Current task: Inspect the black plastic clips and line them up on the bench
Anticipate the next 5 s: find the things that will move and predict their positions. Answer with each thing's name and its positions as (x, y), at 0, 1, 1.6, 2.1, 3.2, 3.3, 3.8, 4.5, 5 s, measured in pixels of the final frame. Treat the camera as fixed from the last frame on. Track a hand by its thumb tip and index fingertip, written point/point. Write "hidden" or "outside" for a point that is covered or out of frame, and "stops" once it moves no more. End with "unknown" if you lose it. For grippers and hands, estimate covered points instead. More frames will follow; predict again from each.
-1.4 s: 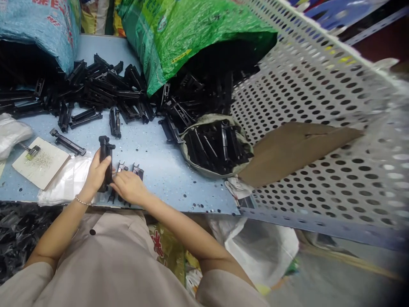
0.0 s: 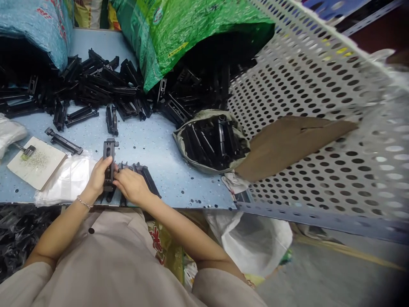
black plastic clip: (109, 164) (119, 170) (116, 176) (119, 169) hidden hidden hidden hidden hidden
black plastic clip: (112, 119) (112, 119) (112, 119) (112, 119) (96, 150) (94, 152) (94, 168) (107, 172) (97, 184)
left hand: (111, 156)/(115, 161) (104, 150)/(123, 157) (107, 176)/(124, 169) (116, 182)/(112, 152) (100, 153)/(101, 148) (102, 152)/(104, 150) (104, 163)/(105, 162) (109, 164)/(114, 164) (100, 171)/(111, 175)
right hand: (113, 183)/(114, 181) (128, 170)/(127, 175) (123, 159)/(126, 168) (128, 151)/(126, 162) unknown

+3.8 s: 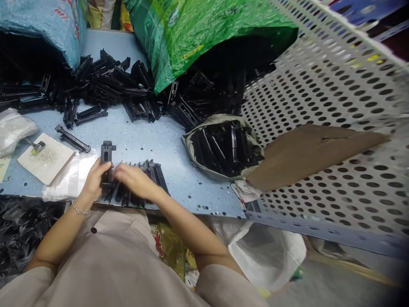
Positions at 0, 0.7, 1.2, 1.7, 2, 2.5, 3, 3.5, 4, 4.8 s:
black plastic clip: (107, 165) (118, 170) (109, 181) (134, 162) (124, 162) (116, 161) (113, 196) (72, 201) hidden hidden
pair of black plastic clips: hidden (124, 165) (124, 165) (124, 165) (124, 165) (124, 165) (124, 165) (124, 165) (124, 164) (100, 175)
small clear plastic bag: hidden hidden hidden (80, 172) (84, 172) (84, 172) (81, 172) (77, 190) hidden hidden
left hand: (113, 162)/(113, 160) (117, 163)/(122, 163) (107, 169)/(118, 174) (108, 174)/(106, 174) (104, 175)/(102, 177) (87, 180)/(95, 175) (96, 181)/(100, 162) (78, 231)/(87, 217) (17, 216)/(11, 223) (91, 177)/(90, 177)
right hand: (115, 169)/(115, 176) (131, 176)/(132, 162) (134, 173)/(129, 157) (139, 182)/(138, 173) (128, 179)/(122, 177) (119, 173)/(113, 175) (128, 197)/(119, 216) (93, 218)/(87, 209) (127, 169)/(132, 165) (107, 180)/(105, 178)

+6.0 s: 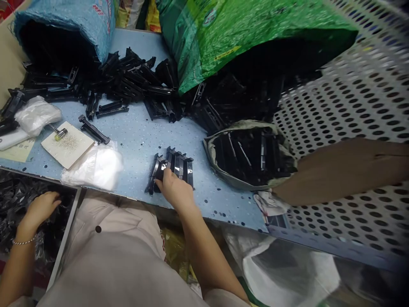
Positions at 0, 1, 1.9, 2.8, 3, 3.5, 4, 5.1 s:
pair of black plastic clips: (156, 174) (122, 183) hidden hidden hidden hidden hidden hidden
pair of black plastic clips: (174, 162) (174, 162) (169, 164) (134, 175) (120, 180) (61, 206) hidden hidden
pair of black plastic clips: (187, 172) (187, 172) (187, 172) (187, 172) (187, 172) (187, 172) (176, 170) (139, 180)
small clear plastic bag: hidden hidden (94, 166) (98, 163) (101, 163) (60, 201) hidden hidden
left hand: (61, 199)/(63, 197) (100, 168)/(110, 156) (74, 217)/(73, 218) (97, 169)/(106, 164) (100, 168)/(107, 154) (71, 224)/(78, 215) (90, 200)/(90, 200) (105, 169)/(113, 155)
right hand: (158, 178)/(165, 174) (128, 192)/(126, 191) (170, 173)/(174, 169) unknown

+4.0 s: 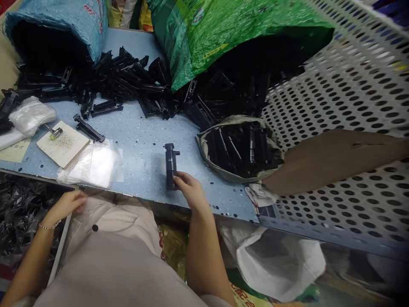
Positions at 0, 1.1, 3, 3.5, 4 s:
pair of black plastic clips: (171, 166) (133, 176) hidden hidden hidden
left hand: (87, 199)/(88, 199) (101, 168)/(109, 154) unknown
right hand: (171, 176)/(169, 174) (134, 186)/(128, 185) (115, 181)/(115, 179) (116, 181)/(116, 180) (117, 184)/(117, 181)

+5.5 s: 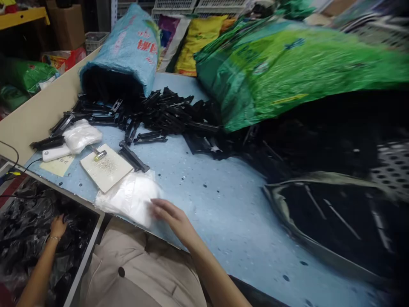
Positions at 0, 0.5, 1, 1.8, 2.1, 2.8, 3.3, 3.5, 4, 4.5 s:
black plastic clip: (134, 157) (153, 161) (192, 200) (234, 238) (219, 194) (203, 211) (238, 226) stops
black plastic clip: hidden hidden hidden hidden hidden (220, 135) (223, 188) (218, 199) (222, 202) (194, 197)
right hand: (155, 204)/(150, 200) (157, 165)/(151, 175) (212, 173)/(199, 183) unknown

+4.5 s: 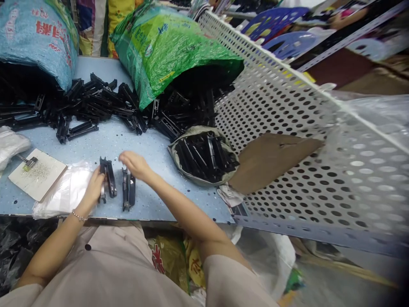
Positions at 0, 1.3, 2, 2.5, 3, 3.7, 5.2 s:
black plastic clip: (107, 178) (131, 203) stops
black plastic clip: hidden (99, 172) (116, 200) stops
black plastic clip: hidden (113, 128) (114, 136) (105, 182) (103, 184) (101, 185) (115, 196)
black plastic clip: hidden (138, 124) (138, 124) (138, 124) (138, 124) (138, 124) (102, 180)
left hand: (107, 174)/(107, 164) (105, 165)/(104, 161) (104, 171)/(105, 165) (106, 169)/(107, 162) unknown
right hand: (119, 156)/(117, 161) (108, 175)/(112, 181) (116, 150)/(113, 147) (114, 167)/(115, 162) (111, 199)/(113, 197) (122, 148)/(120, 145) (110, 165)/(111, 167)

